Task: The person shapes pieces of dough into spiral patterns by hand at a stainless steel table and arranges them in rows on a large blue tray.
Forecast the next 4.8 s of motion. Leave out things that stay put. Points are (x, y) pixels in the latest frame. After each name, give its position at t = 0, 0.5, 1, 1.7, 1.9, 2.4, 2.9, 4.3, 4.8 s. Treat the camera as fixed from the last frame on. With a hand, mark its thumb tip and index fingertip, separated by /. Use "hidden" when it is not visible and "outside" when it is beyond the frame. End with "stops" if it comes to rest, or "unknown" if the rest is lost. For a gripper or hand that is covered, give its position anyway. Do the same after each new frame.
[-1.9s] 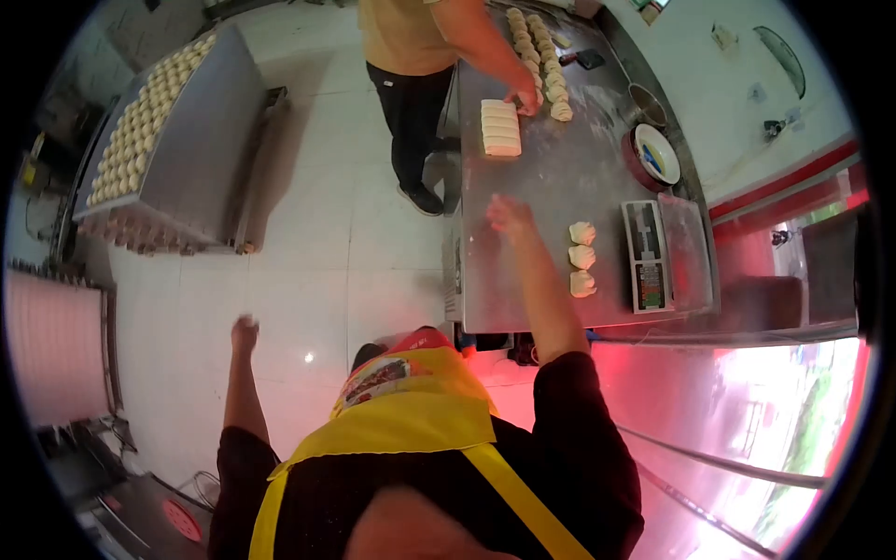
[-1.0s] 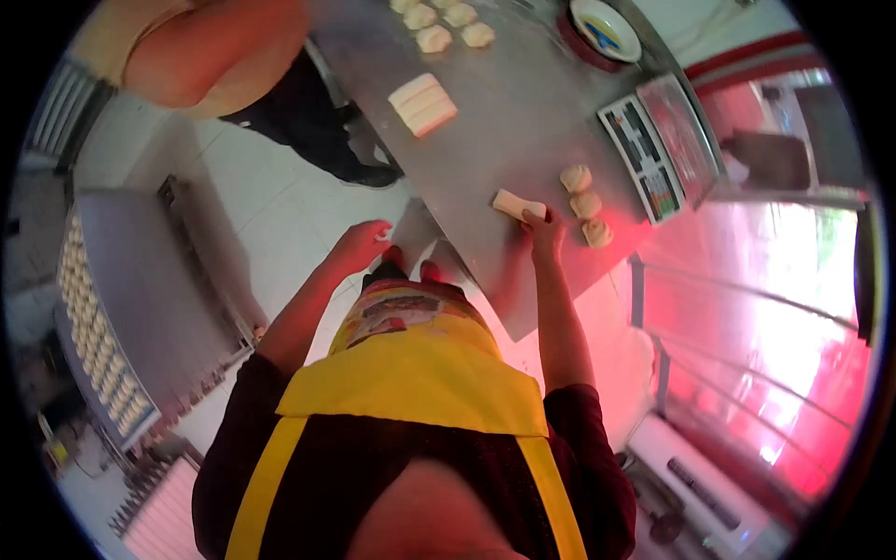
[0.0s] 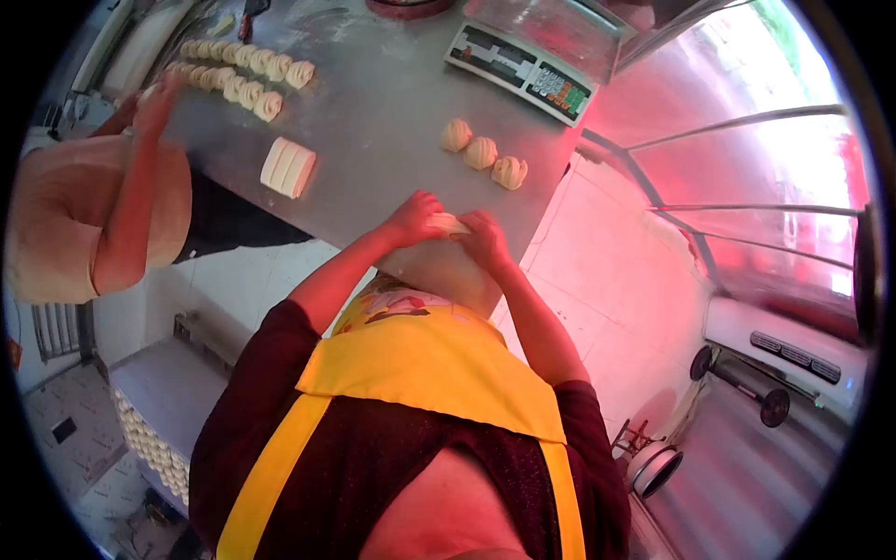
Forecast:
spiral dough bun: (448, 224) (464, 200) (462, 197) (454, 203) (468, 205) (462, 209) (459, 217) (429, 120) (427, 119)
left hand: (440, 236)/(440, 218) (460, 195)/(461, 197) (459, 180)/(466, 190) (453, 197)/(451, 195) (454, 214)/(458, 206) (456, 207)/(463, 198) (449, 215)/(454, 204) (414, 120)/(416, 113) (347, 217)/(353, 213)
right hand: (456, 238)/(460, 217) (469, 212)/(471, 198) (467, 215)/(477, 192) (465, 218)/(465, 196) (472, 190)/(472, 184) (476, 199)/(463, 210) (470, 228)/(472, 218) (458, 221)/(456, 221) (304, 163)/(317, 151)

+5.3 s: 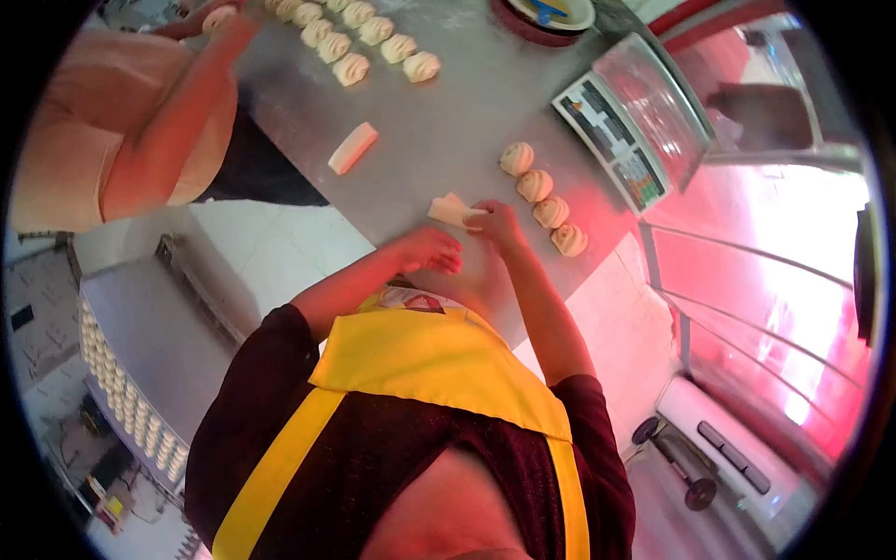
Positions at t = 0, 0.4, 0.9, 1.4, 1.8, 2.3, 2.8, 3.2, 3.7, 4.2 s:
spiral dough bun: (452, 211) (505, 254) (512, 265) (501, 274) (509, 230) (657, 127) (667, 135) (667, 135) (653, 131) (539, 236)
left hand: (454, 242)/(461, 245) (510, 253)/(514, 236) (511, 269)/(515, 252) (518, 274)/(522, 260) (510, 226)/(516, 215) (447, 223)/(452, 219) (492, 233)/(492, 231) (486, 228)/(488, 228) (502, 227)/(505, 224) (529, 223)/(530, 227)
right hand: (467, 221)/(475, 213) (504, 267)/(510, 242) (526, 260)/(529, 238) (520, 267)/(519, 237) (507, 250)/(511, 233) (665, 125)/(665, 128) (579, 281)/(570, 275) (675, 172)/(665, 167) (643, 140)/(655, 147) (534, 253)/(556, 227)

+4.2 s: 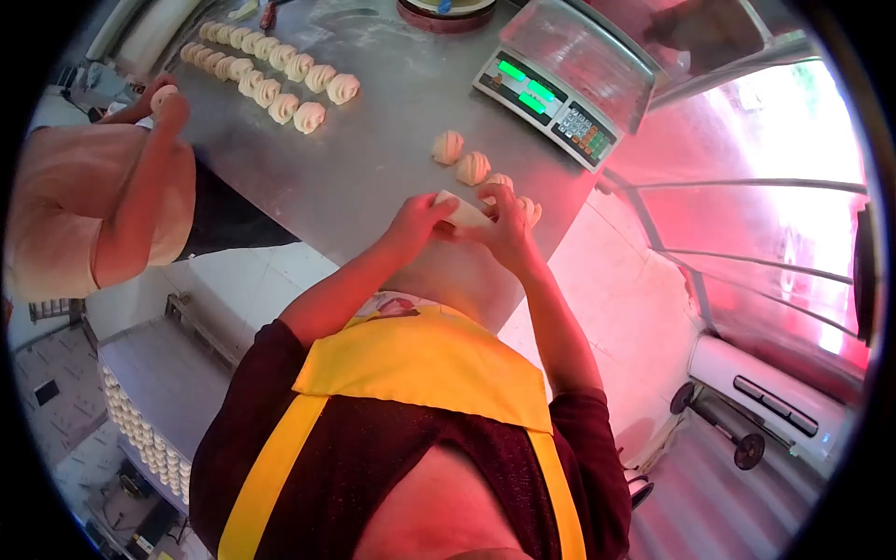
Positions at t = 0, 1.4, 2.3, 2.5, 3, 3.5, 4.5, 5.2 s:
spiral dough bun: (463, 213) (445, 246) (443, 239) (447, 239) (444, 241) (449, 244) (381, 195) (433, 123)
left hand: (452, 203)/(459, 208) (437, 240)/(444, 230) (434, 241)/(437, 230) (435, 238)/(437, 226) (431, 240)/(432, 230) (436, 235)/(433, 237) (374, 197)/(375, 192) (428, 156)/(452, 119)
right hand: (462, 231)/(480, 200) (455, 223)/(447, 235) (454, 248)/(457, 232) (458, 247)/(460, 230) (459, 244)/(463, 232) (456, 240)/(460, 233) (525, 252)/(546, 223) (482, 205)/(503, 166)

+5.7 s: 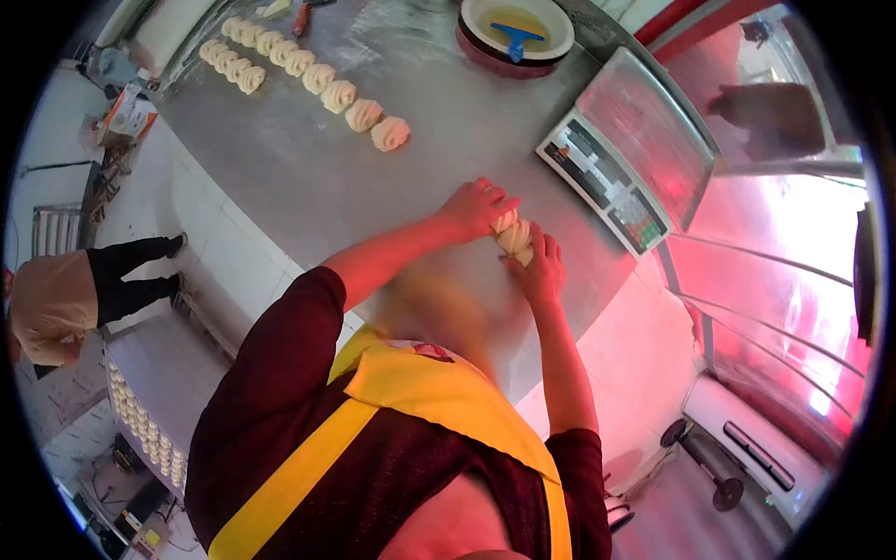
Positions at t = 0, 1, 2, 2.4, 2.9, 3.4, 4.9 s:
spiral dough bun: (501, 218) (483, 205) (385, 499) (369, 542) outside outside (171, 512)
spiral dough bun: (484, 191) (473, 180) (396, 485) (383, 534) outside outside (174, 509)
spiral dough bun: (514, 235) (499, 217) (378, 498) (357, 540) outside outside (172, 515)
spiral dough bun: (524, 252) (515, 235) (385, 466) (356, 508) (301, 544) (256, 556) (193, 516)
spiral dough bun: hidden (525, 252) (403, 464) (373, 508) (306, 546) (260, 555) (201, 524)
left hand: (495, 228)/(514, 201) (471, 225)/(509, 197) (401, 479)/(402, 457) (359, 547)/(358, 533) outside outside (174, 515)/(170, 509)
right hand: (506, 262)/(533, 224) (510, 257)/(528, 217) (415, 486)/(402, 472) (354, 515)/(358, 508) (297, 547)/(303, 545) (253, 557)/(259, 557) (191, 518)/(191, 513)

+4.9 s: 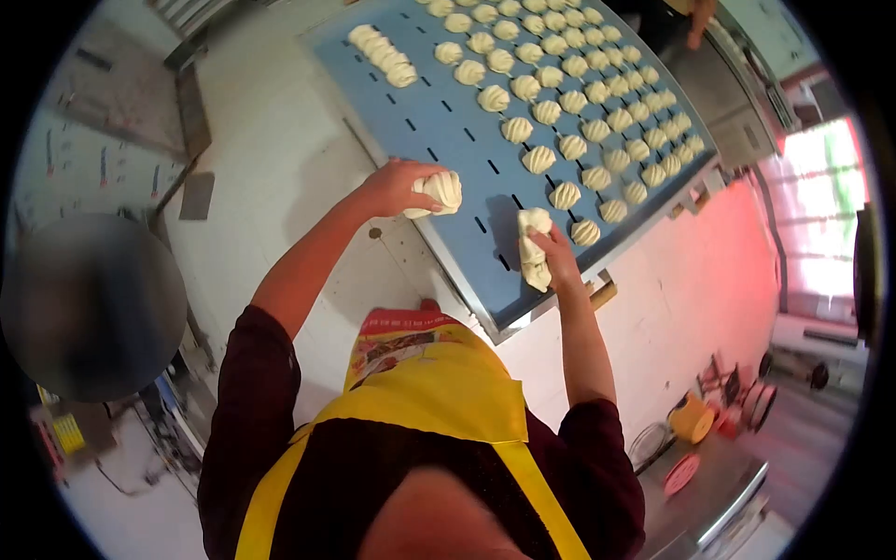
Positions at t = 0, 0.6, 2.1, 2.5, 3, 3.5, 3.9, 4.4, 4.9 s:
spiral dough bun: (424, 193) hidden (442, 149) stops
spiral dough bun: (414, 209) hidden (433, 135) stops
spiral dough bun: (444, 190) (442, 156) (462, 187) stops
spiral dough bun: (535, 227) (455, 182) (465, 164) (465, 164) (465, 164) (465, 164) (465, 164) (470, 181) (495, 210)
spiral dough bun: (538, 272) hidden (479, 170) (479, 170) (479, 170) (479, 170) (479, 170) (490, 205) (550, 244)
spiral dough bun: (393, 64) (393, 64) (384, 46) (414, 41) (415, 19) stops
spiral dough bun: (361, 36) (361, 36) hidden (361, 27) (359, 29) (396, 4) stops
left hand: (432, 208)/(445, 171) (419, 153)/(457, 136) (356, 42)/(388, 24) (360, 44)/(385, 32) (349, 35)/(372, 20) (386, 8)/outside (382, 6)/outside (431, 180)/(470, 163) (481, 205)/(508, 199)
right hand: (528, 230)/(527, 217) (452, 206)/(467, 167) (388, 40)/(413, 18) (401, 42)/(418, 27) (364, 35)/(388, 15) (354, 46)/(381, 22) (362, 73)/(399, 47) (472, 228)/(504, 191) (537, 250)/(565, 239)

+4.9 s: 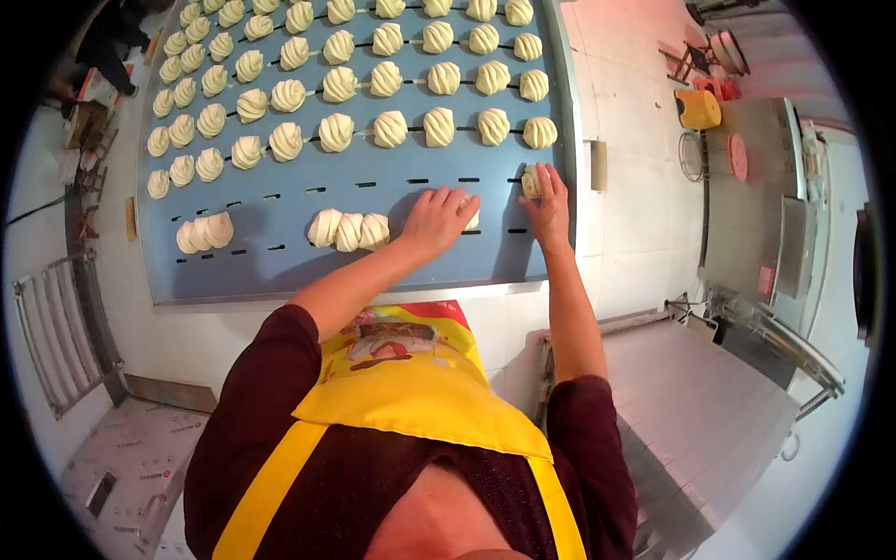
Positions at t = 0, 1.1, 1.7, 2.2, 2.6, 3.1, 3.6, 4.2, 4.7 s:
spiral dough bun: (374, 231) hidden (397, 183) (391, 185) (398, 183) stops
spiral dough bun: (349, 231) hidden hidden (349, 209) (337, 188) stops
spiral dough bun: (424, 232) (424, 232) (441, 178) stops
spiral dough bun: (469, 216) (494, 179) stops
spiral dough bun: (326, 228) (325, 228) (313, 214) (303, 202) (295, 194) (289, 193) stops
spiral dough bun: (218, 230) (218, 230) (218, 230) (218, 230) (218, 230) (218, 230) (214, 234) (209, 218) (214, 211)
spiral dough bun: (203, 234) (203, 234) (203, 234) (203, 234) (203, 234) (203, 234) (208, 236) (203, 220) (182, 220)
left hand: (457, 228)/(472, 201) (383, 257)/(399, 211) (388, 205)/(395, 162) (335, 230)/(325, 186) (301, 218)/(288, 176) (280, 222)/(270, 176) (206, 249)/(199, 218) (197, 233)/(193, 207) (177, 238)/(169, 206)
right hand: (531, 198)/(542, 168) (459, 241)/(459, 190) (436, 202)/(437, 156) (389, 210)/(375, 165) (335, 211)/(334, 172) (322, 213)/(322, 166) (218, 253)/(209, 219) (208, 240)/(200, 200) (213, 227)/(199, 197)

